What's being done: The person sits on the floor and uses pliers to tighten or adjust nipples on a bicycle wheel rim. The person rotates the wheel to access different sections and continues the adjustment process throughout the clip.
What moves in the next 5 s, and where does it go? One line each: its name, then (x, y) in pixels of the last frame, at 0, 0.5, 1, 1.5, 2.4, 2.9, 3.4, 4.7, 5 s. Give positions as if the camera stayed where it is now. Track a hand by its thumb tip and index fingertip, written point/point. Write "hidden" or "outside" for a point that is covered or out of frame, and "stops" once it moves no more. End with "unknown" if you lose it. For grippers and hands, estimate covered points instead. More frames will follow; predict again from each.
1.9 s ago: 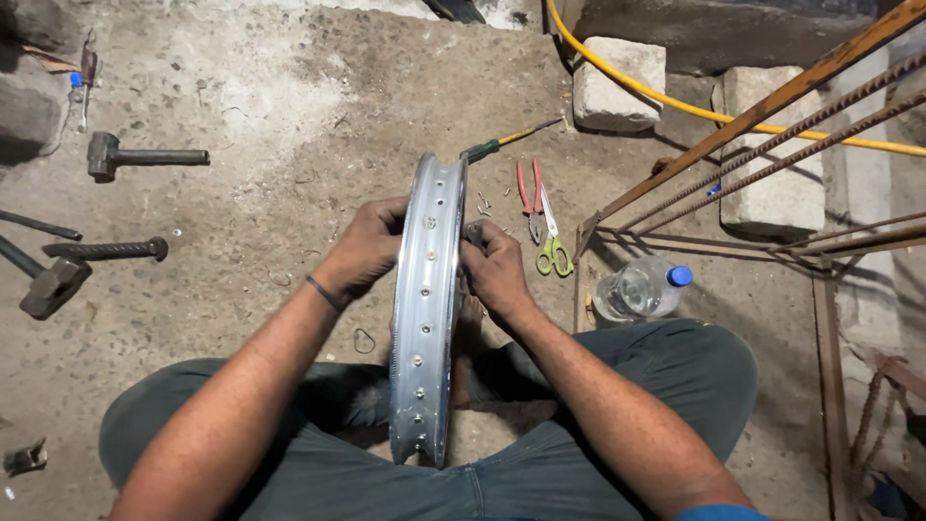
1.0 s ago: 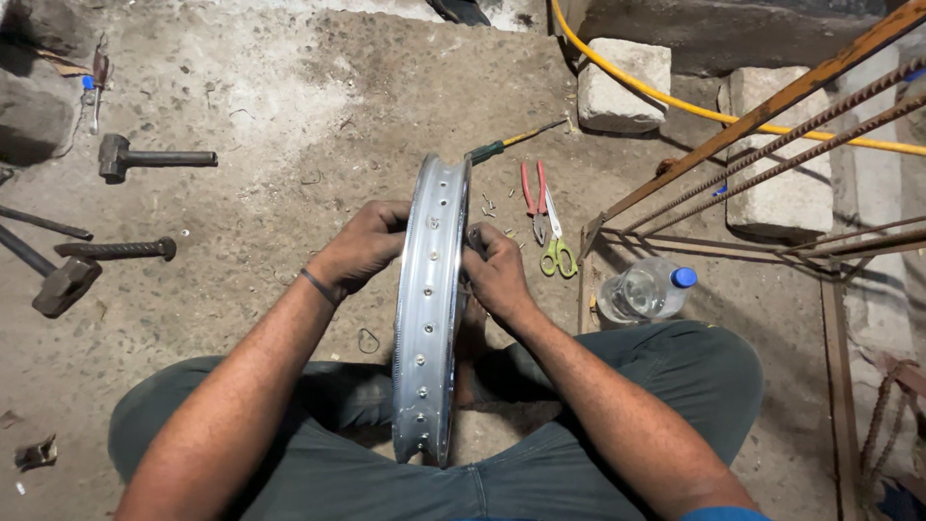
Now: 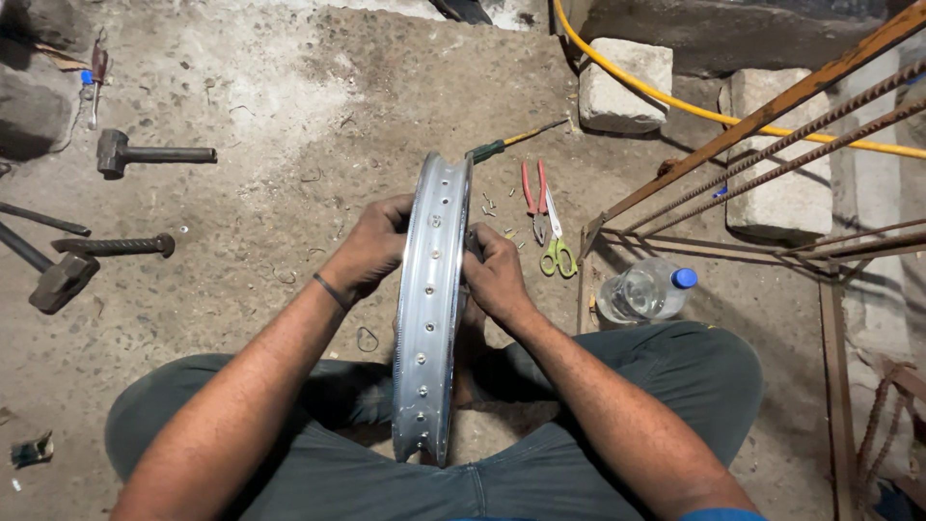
silver spoked wheel rim: (430, 305) (432, 305) (427, 307) (423, 292) (429, 282) (430, 309) (427, 309) (436, 294) (437, 293)
small flat metal spoke wrench: hidden hidden hidden hidden (514, 232) (484, 241) (484, 239) (467, 212) (455, 266)
left hand: (438, 240)/(447, 213) (424, 224)/(430, 206) (433, 219)/(423, 207) (440, 202)/(427, 211) (428, 230)/(437, 212) (433, 247)/(442, 265) (430, 248)/(447, 267) (419, 244)/(446, 250) (415, 242)/(434, 253)
right hand: (457, 249)/(466, 255) (456, 248)/(464, 254) (461, 249)/(464, 252) (471, 233)/(473, 222) (506, 239)/(517, 236) (471, 232)/(456, 252) (476, 241)/(467, 246) (458, 216)/(452, 221) (458, 259)/(465, 258)

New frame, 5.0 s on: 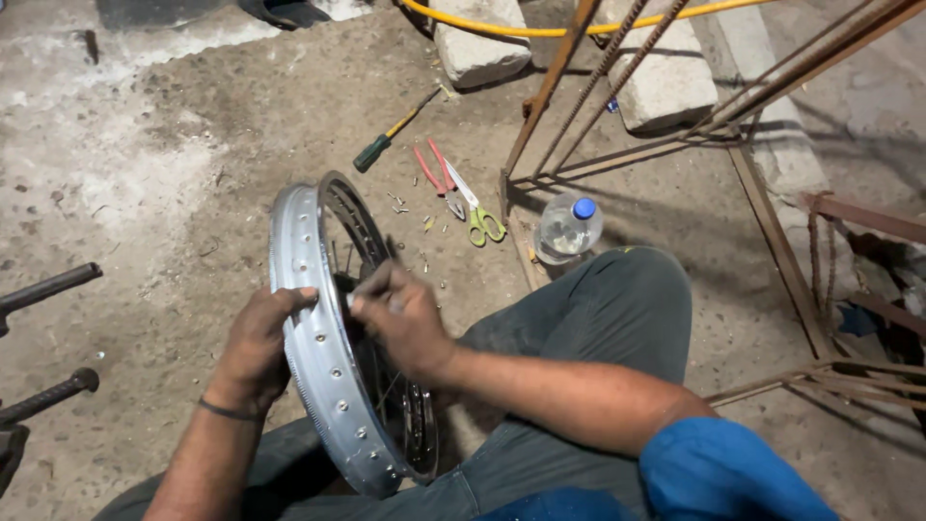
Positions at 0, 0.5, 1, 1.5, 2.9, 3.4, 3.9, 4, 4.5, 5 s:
silver spoked wheel rim: (352, 333) (357, 332) (336, 339) (334, 360) (341, 354) (337, 354) (337, 353) (335, 354) (347, 342) (370, 324)
small flat metal spoke wrench: (356, 301) (353, 305) (349, 310) (360, 277) (368, 290) (365, 298) (359, 311) (357, 276) (368, 300) hidden
left hand: (306, 293)/(334, 293) (304, 296)/(325, 300) (303, 295)/(329, 295) (311, 303)/(341, 312) (317, 299)/(342, 310) (315, 296)/(343, 308) (313, 297)/(338, 307) (314, 299)/(338, 307) (329, 292)/(346, 292) (352, 268)/(366, 271)
right hand: (356, 293)/(364, 288) (372, 306)/(362, 310) (363, 326)/(358, 311) (358, 265)/(364, 261) (376, 285)/(372, 283) (375, 273)/(371, 278) (359, 310)/(353, 301) (362, 264)/(358, 258) (381, 305)/(380, 298) (382, 330)/(366, 308)

